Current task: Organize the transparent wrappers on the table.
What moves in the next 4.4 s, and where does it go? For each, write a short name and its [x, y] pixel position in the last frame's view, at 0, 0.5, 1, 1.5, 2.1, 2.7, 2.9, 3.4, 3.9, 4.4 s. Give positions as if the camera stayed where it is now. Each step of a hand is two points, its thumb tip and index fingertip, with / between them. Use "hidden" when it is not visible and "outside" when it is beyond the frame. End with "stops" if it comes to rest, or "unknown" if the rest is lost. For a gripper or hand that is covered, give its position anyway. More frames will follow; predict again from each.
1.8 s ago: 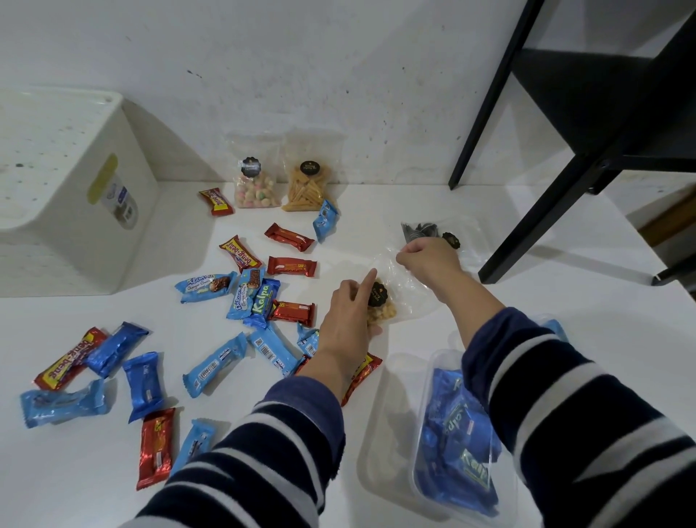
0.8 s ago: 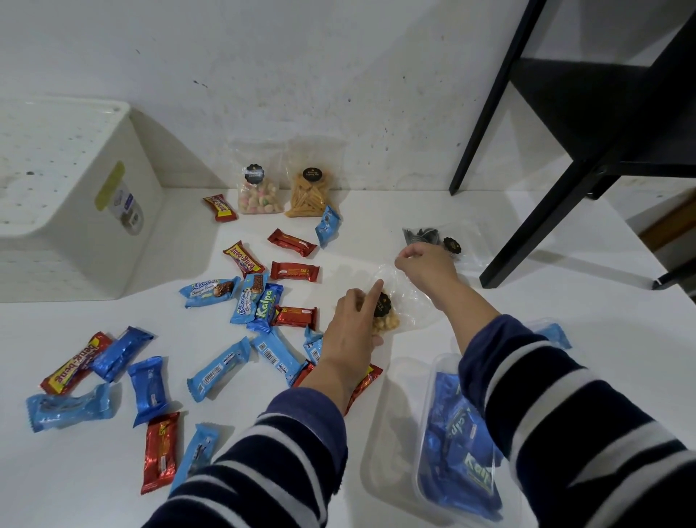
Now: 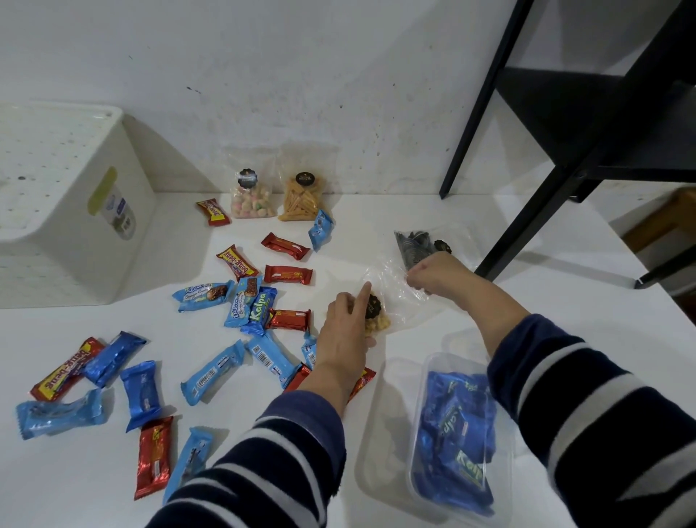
clear bag of nuts: [381, 305] [381, 305] [380, 303] [383, 301] [371, 325] [365, 314] [368, 307] [360, 191] [351, 201] [351, 201]
left hand: [368, 334]/[364, 278] [368, 333]/[363, 278] [369, 333]/[362, 279] [385, 263]/[375, 281] [382, 275]/[389, 285] [349, 313]/[353, 267] [351, 301]/[353, 258] [355, 194]/[346, 155] [412, 236]/[400, 203] [413, 268]/[408, 226]
right hand: [413, 282]/[411, 288] [406, 285]/[403, 290] [417, 292]/[411, 288] [416, 290]/[398, 288] [401, 277]/[396, 286] [391, 290]/[394, 262] [384, 307]/[378, 270] [370, 185]/[366, 153] [420, 204]/[409, 190] [451, 234]/[453, 213]

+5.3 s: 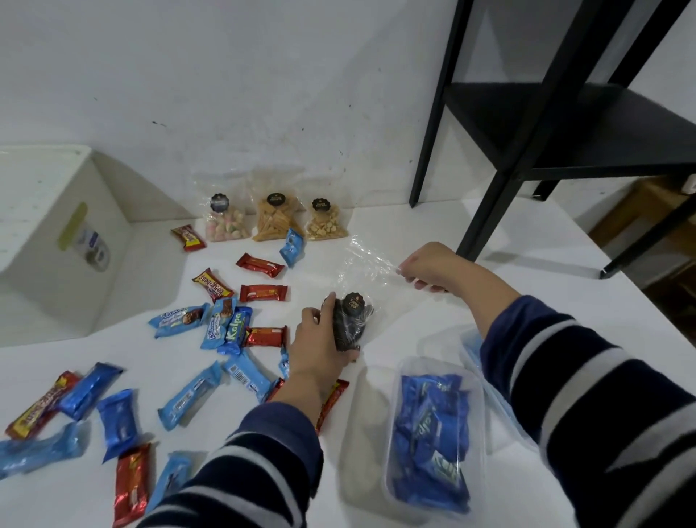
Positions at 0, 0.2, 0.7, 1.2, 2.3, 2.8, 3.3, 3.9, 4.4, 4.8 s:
clear bag of dark snacks: [355, 308] [355, 311] [354, 316] [353, 315] [354, 317] [352, 317] [352, 317] [352, 318] [354, 317] [354, 328]
left hand: [358, 349]/[330, 290] [357, 352]/[330, 292] [357, 356]/[330, 296] [357, 356]/[331, 295] [357, 355]/[330, 296] [355, 356]/[330, 296] [356, 356]/[331, 297] [356, 356]/[331, 296] [364, 304]/[340, 288] [355, 272]/[368, 278]
right hand: [404, 274]/[404, 278] [405, 278]/[412, 281] [395, 273]/[395, 274] [391, 271]/[394, 274] [372, 258]/[369, 260] [361, 257]/[361, 255] [358, 253]/[358, 257] [369, 267]/[381, 264] [397, 271]/[388, 274] [376, 268]/[375, 280]

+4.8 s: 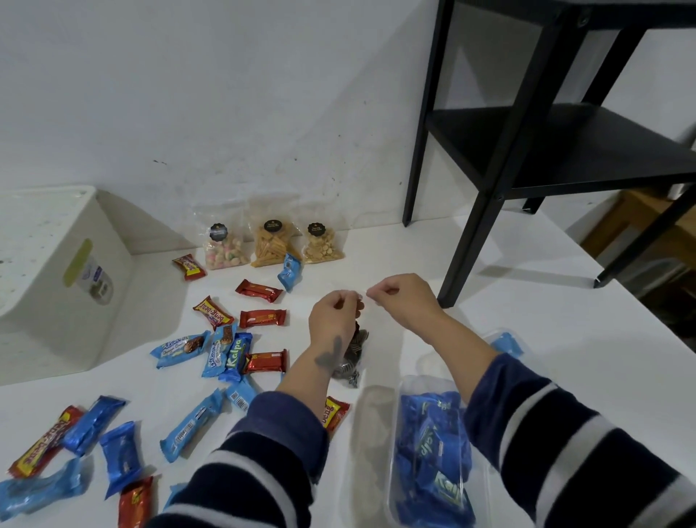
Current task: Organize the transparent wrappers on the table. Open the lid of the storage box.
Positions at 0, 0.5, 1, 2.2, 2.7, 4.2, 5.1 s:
clear bag of dark snacks: [352, 348] [344, 341] [352, 310] [364, 230] stops
white perforated box lid: [26, 240] [26, 240] [26, 240] [26, 240] [26, 240] [15, 258] [55, 456]
left hand: [351, 293]/[363, 299] [342, 345]/[328, 298] [349, 316]/[334, 272] [241, 266]/[242, 243] outside outside outside
right hand: [371, 288]/[370, 300] [368, 277]/[362, 284] [367, 318]/[362, 276] [274, 229]/[284, 235] outside/[37, 291] outside outside

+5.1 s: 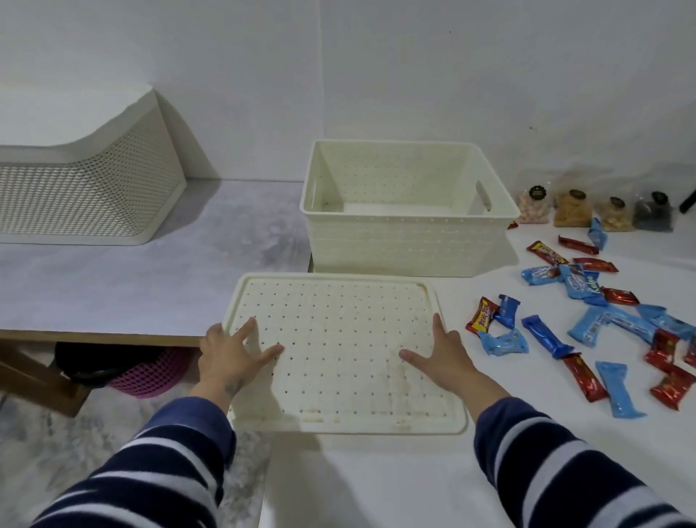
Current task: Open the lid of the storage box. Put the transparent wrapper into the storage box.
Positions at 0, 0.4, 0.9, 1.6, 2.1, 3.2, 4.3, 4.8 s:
clear bag of pastel sweets: [534, 204] [534, 204] [534, 204] [540, 203] [522, 212] [362, 180] [343, 194] [343, 194]
clear bag of orange snack sticks: [573, 207] [573, 207] [573, 207] [575, 207] [554, 216] [414, 174] hidden [378, 198]
left hand: [282, 343]/[248, 313] [284, 338]/[255, 313] [449, 256]/[440, 245] [564, 200]/[565, 192] [529, 201]/[533, 184] [367, 170]/[356, 155] [433, 158]/[429, 145] [598, 189]/[588, 180]
right hand: [397, 349]/[440, 311] [404, 346]/[437, 309] [534, 287]/[550, 275] [617, 207]/[605, 199] [579, 204]/[576, 191] [437, 161]/[430, 145] [466, 146]/[465, 146] [645, 181]/[637, 192]

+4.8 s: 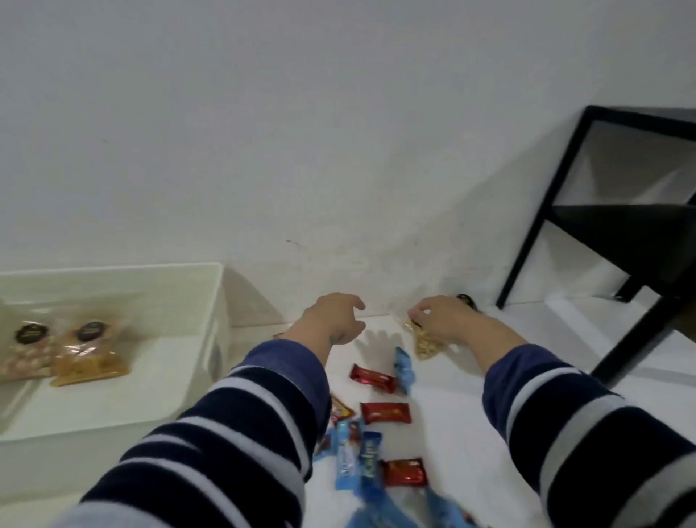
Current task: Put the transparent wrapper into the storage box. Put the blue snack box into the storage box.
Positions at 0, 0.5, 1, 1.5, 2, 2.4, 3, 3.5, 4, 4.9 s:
clear bag of nuts: [424, 337] [428, 332] [418, 324] [282, 259] [131, 310] [154, 333] [142, 348] [136, 342] stops
clear bag of dark snacks: [467, 302] [461, 316] [461, 310] [359, 252] [189, 292] [194, 321] [188, 326] stops
left hand: [363, 320]/[361, 303] [432, 335]/[415, 309] [420, 332]/[412, 300] [278, 269]/[264, 222] [98, 314]/[100, 274] [113, 348]/[131, 308] [112, 333]/[129, 304] [285, 387]/[287, 357] outside outside
right hand: [409, 308]/[415, 316] [474, 313]/[470, 292] [489, 308]/[481, 283] [382, 245]/[374, 211] [194, 276]/[190, 248] [196, 316]/[200, 294] [173, 305]/[178, 279] [341, 414]/[341, 384] outside outside

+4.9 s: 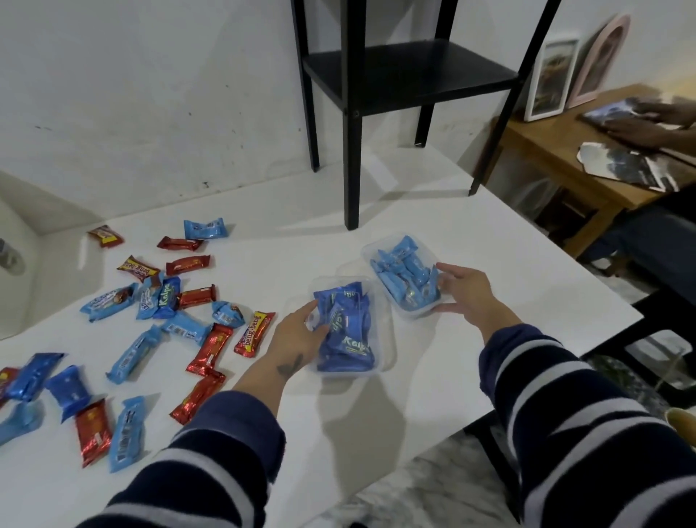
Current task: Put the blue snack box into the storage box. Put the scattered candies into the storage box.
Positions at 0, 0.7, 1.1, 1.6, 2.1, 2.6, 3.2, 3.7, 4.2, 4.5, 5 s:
clear tub of dark blue snacks: [348, 327] [343, 368] [344, 372] [303, 361] outside outside hidden hidden hidden hidden hidden
clear tub of light blue snacks: [406, 274] [349, 311] [346, 315] [305, 301] [13, 238] outside outside outside outside stops
left hand: [325, 322]/[315, 295] [321, 298]/[323, 296] [327, 307]/[316, 290] [277, 292]/[251, 265] outside outside outside outside outside outside [109, 417]/[55, 376]
right hand: [440, 282]/[434, 269] [386, 335]/[387, 304] [358, 300]/[374, 272] [310, 286]/[330, 249] outside/[30, 154] outside outside outside outside [40, 332]/[79, 310] [153, 420]/[180, 337]

